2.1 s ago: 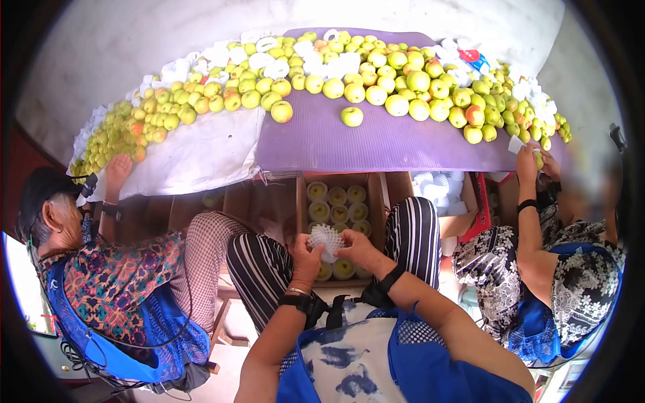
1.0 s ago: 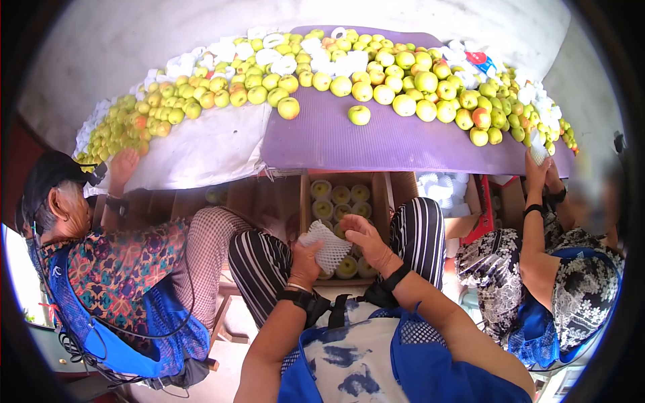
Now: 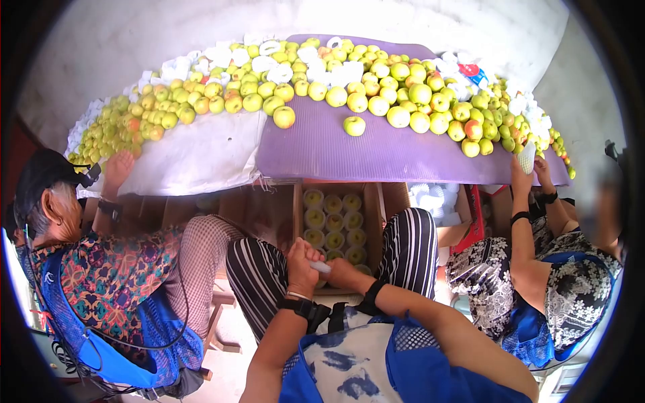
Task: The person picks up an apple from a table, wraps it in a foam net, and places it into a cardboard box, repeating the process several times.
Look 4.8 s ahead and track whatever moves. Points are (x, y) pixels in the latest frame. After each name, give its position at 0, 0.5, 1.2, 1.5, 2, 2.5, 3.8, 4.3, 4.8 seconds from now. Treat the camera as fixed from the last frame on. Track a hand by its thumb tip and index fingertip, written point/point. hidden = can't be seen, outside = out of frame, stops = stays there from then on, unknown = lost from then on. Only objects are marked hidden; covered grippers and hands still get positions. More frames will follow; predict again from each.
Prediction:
white foam net sleeve: (319, 266) (320, 271) (329, 250) (332, 248) (332, 249) (312, 242) (324, 231) (320, 243) (321, 245)
yellow-green apple: (284, 117) (284, 117) (284, 117) (284, 117) (284, 117) (284, 117) (295, 130) (349, 218) (333, 259)
left hand: (300, 238)/(307, 247) (294, 242)/(303, 265) (280, 239)/(297, 243) (318, 246)/(320, 243) (327, 254)/(326, 249) (300, 241)/(302, 242) (313, 232)/(315, 234) (313, 243)/(313, 244) (318, 248)/(314, 250)
right hand: (319, 275)/(325, 273) (320, 276)/(325, 274) (325, 263)/(327, 257) (327, 262)/(328, 256) (328, 262)/(331, 255) (329, 231)/(336, 215) (302, 127)/(294, 125) (361, 221)/(342, 211) (343, 261)/(326, 244)

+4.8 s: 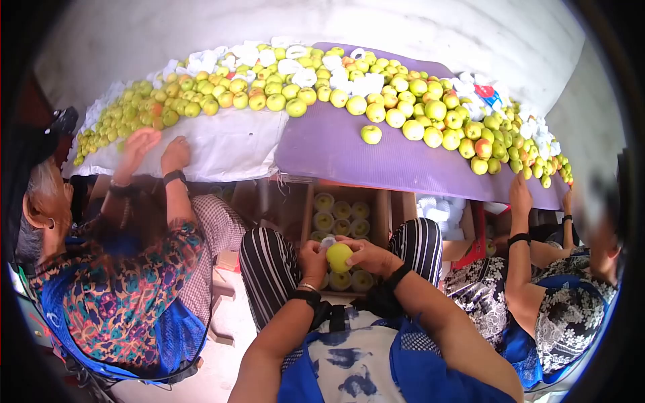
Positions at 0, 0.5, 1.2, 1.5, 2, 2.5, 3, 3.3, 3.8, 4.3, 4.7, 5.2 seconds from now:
yellow-green apple: (340, 257) (344, 240) (334, 247) (332, 242) (331, 243) (326, 244) (331, 247) (332, 247) (338, 248) (332, 235) (326, 234) (333, 238)
left hand: (325, 247)/(321, 249) (334, 248)/(330, 248) (337, 249)/(331, 241) (328, 245)/(324, 238) (330, 247)/(321, 237) (329, 243)/(321, 234) (327, 242)/(330, 238) (325, 240)/(328, 236) (337, 246)/(332, 237) (322, 242)/(327, 234) (313, 237)/(326, 231) (322, 242)/(326, 229)
right hand: (348, 260)/(334, 243) (348, 246)/(340, 234) (340, 258)/(336, 235) (346, 244)/(348, 230) (346, 241)/(347, 238) (347, 244)/(346, 237) (350, 232)/(355, 233) (348, 236)/(349, 234) (348, 235)/(348, 228) (337, 250)/(333, 240) (331, 259)/(326, 252) (349, 237)/(354, 222)

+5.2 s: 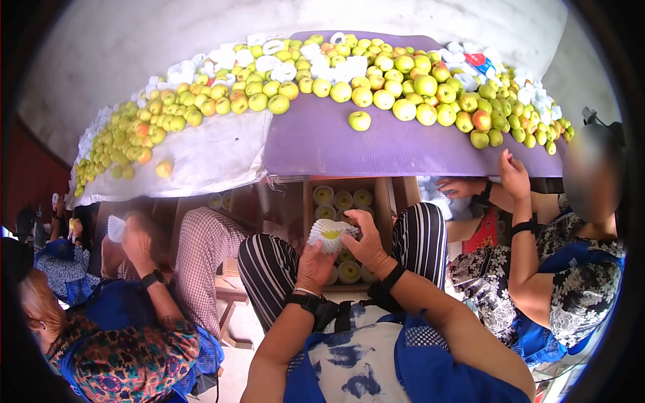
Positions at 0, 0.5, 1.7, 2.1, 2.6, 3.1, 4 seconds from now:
white foam net sleeve: (331, 236) (341, 247) (336, 241) (321, 234) (326, 246) (349, 226) (346, 242)
yellow-green apple: (331, 236) (342, 247) (336, 237) (321, 231) (328, 244) (353, 224) (346, 241)
left hand: (319, 242)/(323, 226) (329, 248)/(334, 233) (317, 238)/(335, 228) (305, 237)/(321, 225) (314, 241)/(327, 235) (300, 240)/(308, 242) (303, 235)/(306, 233)
right hand: (347, 234)/(350, 217) (351, 224)/(346, 228) (356, 222)/(352, 225) (354, 225)/(353, 225) (337, 251)/(338, 220) (346, 232)/(348, 211) (344, 250)/(349, 233)

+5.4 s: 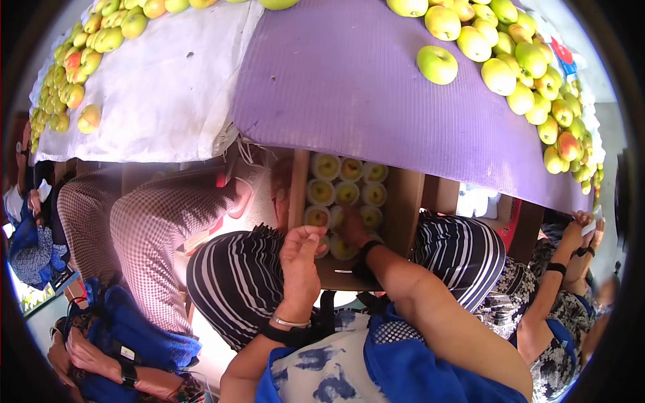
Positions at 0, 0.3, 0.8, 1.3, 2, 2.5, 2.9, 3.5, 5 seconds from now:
white foam net sleeve: hidden hidden hidden hidden hidden (384, 267) (347, 273) (364, 256) hidden
left hand: (313, 235)/(317, 230) (313, 236)/(317, 231) (314, 235)/(317, 232) (302, 236)/(306, 232) (315, 242)/(318, 239) (321, 278)/(339, 270) (333, 270)/(347, 258) (346, 278)/(349, 253) (332, 291)/(332, 307)
right hand: (335, 227)/(342, 203) (335, 227)/(346, 201) (348, 210)/(360, 196) (495, 269)/(485, 266) (499, 214)/(498, 210) (406, 264)/(418, 250) (367, 259)/(358, 253) (390, 244)/(374, 244) (322, 270)/(329, 261)

